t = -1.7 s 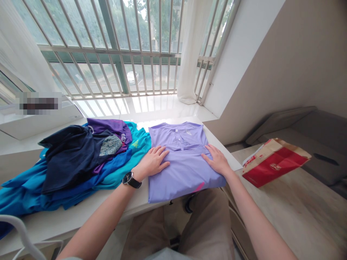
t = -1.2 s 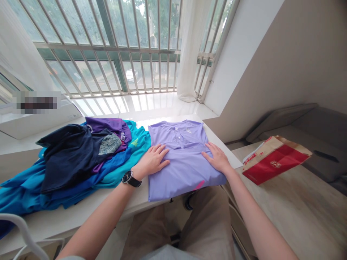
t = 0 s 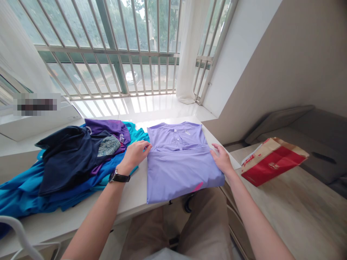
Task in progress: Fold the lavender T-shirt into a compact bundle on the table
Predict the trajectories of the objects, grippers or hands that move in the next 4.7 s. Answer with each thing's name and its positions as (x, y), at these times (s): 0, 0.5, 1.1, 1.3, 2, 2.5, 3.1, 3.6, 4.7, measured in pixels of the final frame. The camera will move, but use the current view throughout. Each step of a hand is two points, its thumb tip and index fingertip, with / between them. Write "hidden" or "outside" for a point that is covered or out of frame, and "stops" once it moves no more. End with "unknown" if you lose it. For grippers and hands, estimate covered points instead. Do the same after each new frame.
left hand: (152, 146)/(151, 149) (156, 155)/(155, 154) (156, 153)/(154, 155) (156, 153)/(154, 155) (156, 154)/(154, 155) (157, 155)/(154, 155) (156, 154)/(155, 154) (155, 151)/(154, 152) (170, 163)/(171, 150)
right hand: (211, 149)/(211, 144) (207, 150)/(207, 149) (206, 147)/(209, 150) (206, 147)/(209, 149) (207, 145)/(210, 148) (207, 146)/(210, 148) (207, 146)/(209, 148) (205, 145)/(208, 146) (197, 157)/(200, 145)

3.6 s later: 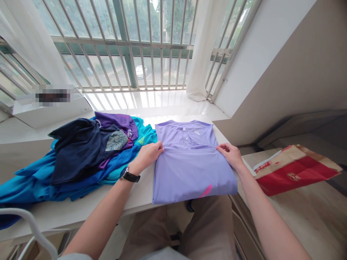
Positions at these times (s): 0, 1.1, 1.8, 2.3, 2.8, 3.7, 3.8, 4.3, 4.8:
lavender T-shirt: (190, 160) (189, 157) (189, 162) (195, 175) (194, 156) (193, 152) stops
left hand: (163, 150)/(161, 150) (177, 163)/(179, 149) (169, 207)/(174, 180) (149, 211)/(163, 202) (164, 139)/(162, 143) (161, 141)/(158, 134) (160, 141)/(158, 136) (158, 139)/(160, 134) (172, 154)/(173, 145)
right hand: (216, 147)/(218, 148) (206, 159)/(210, 147) (226, 186)/(218, 172) (245, 201)/(244, 192) (221, 145)/(224, 135) (216, 143)/(219, 140) (216, 142)/(219, 140) (218, 139)/(221, 139) (198, 154)/(202, 145)

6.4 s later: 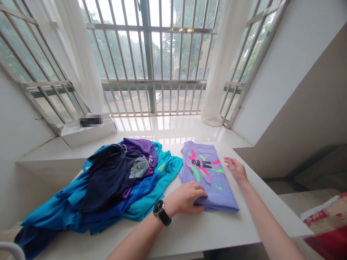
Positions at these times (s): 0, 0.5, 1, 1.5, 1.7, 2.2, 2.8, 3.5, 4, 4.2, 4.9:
left hand: (203, 210)/(208, 199) (192, 208)/(205, 201) (196, 198)/(204, 197) (194, 189)/(201, 188) (198, 189)/(201, 188) (197, 185)/(197, 188) (199, 187)/(201, 185) (201, 195)/(199, 197) (194, 188)/(196, 187) (195, 186)/(195, 188) (194, 180)/(198, 180)
right hand: (225, 158)/(223, 159) (232, 159)/(230, 162) (232, 162)/(231, 165) (235, 166)/(232, 170) (235, 168)/(231, 172) (201, 209)/(198, 198) (203, 197)/(199, 189) (212, 193)/(207, 185) (208, 195)/(203, 184) (208, 195)/(203, 187) (206, 203)/(202, 198)

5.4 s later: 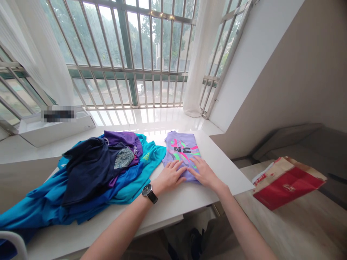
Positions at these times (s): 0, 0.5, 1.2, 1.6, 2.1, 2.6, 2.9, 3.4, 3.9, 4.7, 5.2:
lavender T-shirt: (183, 155) (183, 156) (181, 158) (180, 157) (180, 159) (184, 158) (204, 166) (205, 174) (203, 166) (185, 160) (185, 159)
left hand: (185, 178)/(187, 168) (187, 178)/(184, 170) (195, 185)/(193, 182) (190, 180)/(191, 180) (195, 185)/(193, 186) (195, 190)/(192, 186) (185, 180)/(179, 179) (177, 168)/(182, 167) (184, 171)/(185, 165) (179, 168)/(176, 167) (188, 184)/(189, 181)
right hand: (189, 169)/(189, 160) (202, 184)/(200, 178) (200, 185)/(197, 185) (198, 186)/(195, 187) (199, 177)/(197, 181) (195, 168)/(193, 165) (200, 177)/(200, 179) (203, 181)/(200, 171) (193, 165)/(197, 156) (195, 165)/(192, 159) (202, 166)/(200, 159)

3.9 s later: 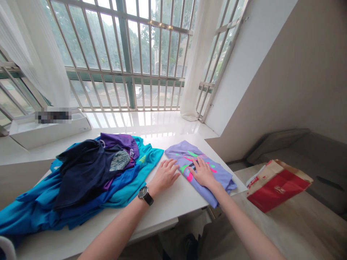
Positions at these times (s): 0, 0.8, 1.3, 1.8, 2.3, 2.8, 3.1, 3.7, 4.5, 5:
lavender T-shirt: (198, 169) (181, 163) stops
left hand: (180, 174)/(181, 168) (175, 171)/(171, 169) (183, 186)/(184, 184) (180, 183)/(182, 184) (179, 175)/(179, 177) (180, 176)/(179, 178) (182, 180)/(182, 180) (185, 186)/(187, 179) stops
right hand: (189, 168)/(192, 159) (190, 168)/(188, 162) (197, 169)/(195, 161) (196, 180)/(191, 174) (190, 186)/(189, 186) (188, 184)/(186, 183) (188, 185)/(185, 181) (191, 181)/(187, 177) (189, 185)/(184, 174) (189, 184)/(184, 173)

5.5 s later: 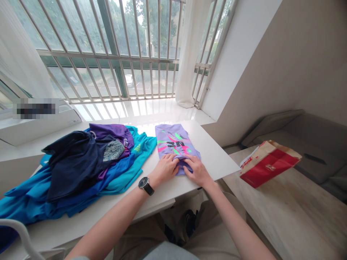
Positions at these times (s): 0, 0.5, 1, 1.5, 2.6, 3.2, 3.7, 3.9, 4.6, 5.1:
left hand: (179, 167)/(179, 163) (168, 163)/(173, 159) (167, 162)/(173, 162) (169, 170)/(174, 169) (177, 163)/(177, 164) (177, 167)/(183, 166) (182, 170)/(180, 170) (181, 170)/(179, 171) (179, 171)/(183, 172) (180, 171)/(185, 168)
right hand: (185, 167)/(180, 161) (185, 166)/(183, 167) (186, 166)/(183, 164) (196, 158)/(193, 154) (191, 178)/(189, 171) (190, 169)/(187, 170) (189, 166)/(189, 165) (192, 166)/(191, 167) (194, 170)/(192, 169) (196, 169)/(193, 166)

